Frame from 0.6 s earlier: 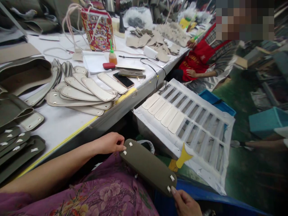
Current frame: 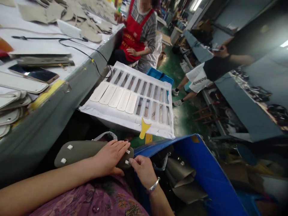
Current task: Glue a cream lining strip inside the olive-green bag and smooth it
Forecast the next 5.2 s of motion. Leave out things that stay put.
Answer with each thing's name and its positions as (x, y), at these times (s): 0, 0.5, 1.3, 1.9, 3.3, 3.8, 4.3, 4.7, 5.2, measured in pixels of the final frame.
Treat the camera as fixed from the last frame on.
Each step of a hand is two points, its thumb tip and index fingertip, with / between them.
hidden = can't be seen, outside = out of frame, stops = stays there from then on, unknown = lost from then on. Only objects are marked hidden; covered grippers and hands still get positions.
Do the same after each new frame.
olive-green bag: (94, 157) (96, 158) (98, 156) (106, 153) (83, 157) (85, 151) (82, 156) (93, 158) (96, 159)
left hand: (122, 173)/(130, 146) (122, 165)/(131, 147) (125, 168)/(130, 151) (92, 168)/(103, 139) (55, 151)/(67, 138) (56, 151)/(66, 137) (60, 149)/(70, 139) (116, 173)/(121, 145) (120, 168)/(128, 148)
right hand: (131, 160)/(133, 167) (133, 159)/(135, 166) (132, 158)/(136, 162) (113, 168)/(117, 143) (71, 169)/(70, 145) (77, 154)/(78, 137) (86, 145)/(90, 130) (125, 158)/(125, 148) (134, 149)/(127, 146)

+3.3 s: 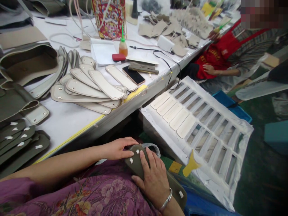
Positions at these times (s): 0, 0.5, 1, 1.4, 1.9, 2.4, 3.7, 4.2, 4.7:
olive-green bag: (151, 177) (152, 170) (150, 175) (151, 178) (155, 183) (158, 180) (159, 191) (152, 179) (158, 195)
left hand: (134, 155)/(142, 146) (134, 155)/(140, 143) (136, 155)/(140, 146) outside/(180, 185) (171, 212)/(186, 194) outside/(189, 192) (142, 191)/(163, 169) outside/(188, 200) (162, 215)/(185, 192)
right hand: (133, 175)/(140, 152) (141, 164)/(146, 148) (162, 171)/(164, 153) (184, 209)/(180, 189) (197, 206)/(184, 189) (192, 204)/(186, 188) (165, 192)/(168, 181) (200, 201)/(182, 187) unknown

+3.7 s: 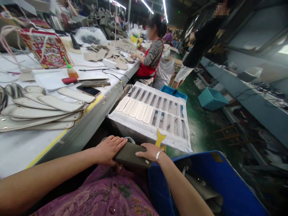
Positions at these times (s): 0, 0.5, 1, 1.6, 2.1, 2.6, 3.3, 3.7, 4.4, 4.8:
olive-green bag: (130, 156) (124, 153) (128, 156) (131, 153) (133, 151) (134, 149) (98, 143) (74, 142) (22, 172) (24, 197)
left hand: (118, 163)/(128, 140) (141, 180)/(149, 150) (134, 167)/(143, 145) (136, 159)/(145, 139) (133, 156)/(142, 136) (131, 149)/(137, 130) (81, 128)/(83, 123) (66, 129)/(51, 116) outside outside/(30, 135)
right hand: (133, 153)/(138, 149) (156, 147)/(148, 148) unknown

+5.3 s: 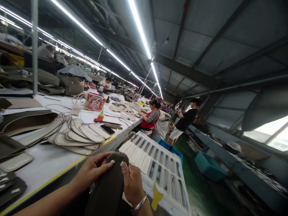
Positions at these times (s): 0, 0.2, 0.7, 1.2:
left hand: (112, 163)/(115, 154) (114, 168)/(120, 153) (122, 165)/(118, 162) (122, 161)/(116, 169)
right hand: (124, 163)/(120, 173) (126, 166)/(119, 175) (134, 166)/(128, 165) (134, 166)/(128, 164)

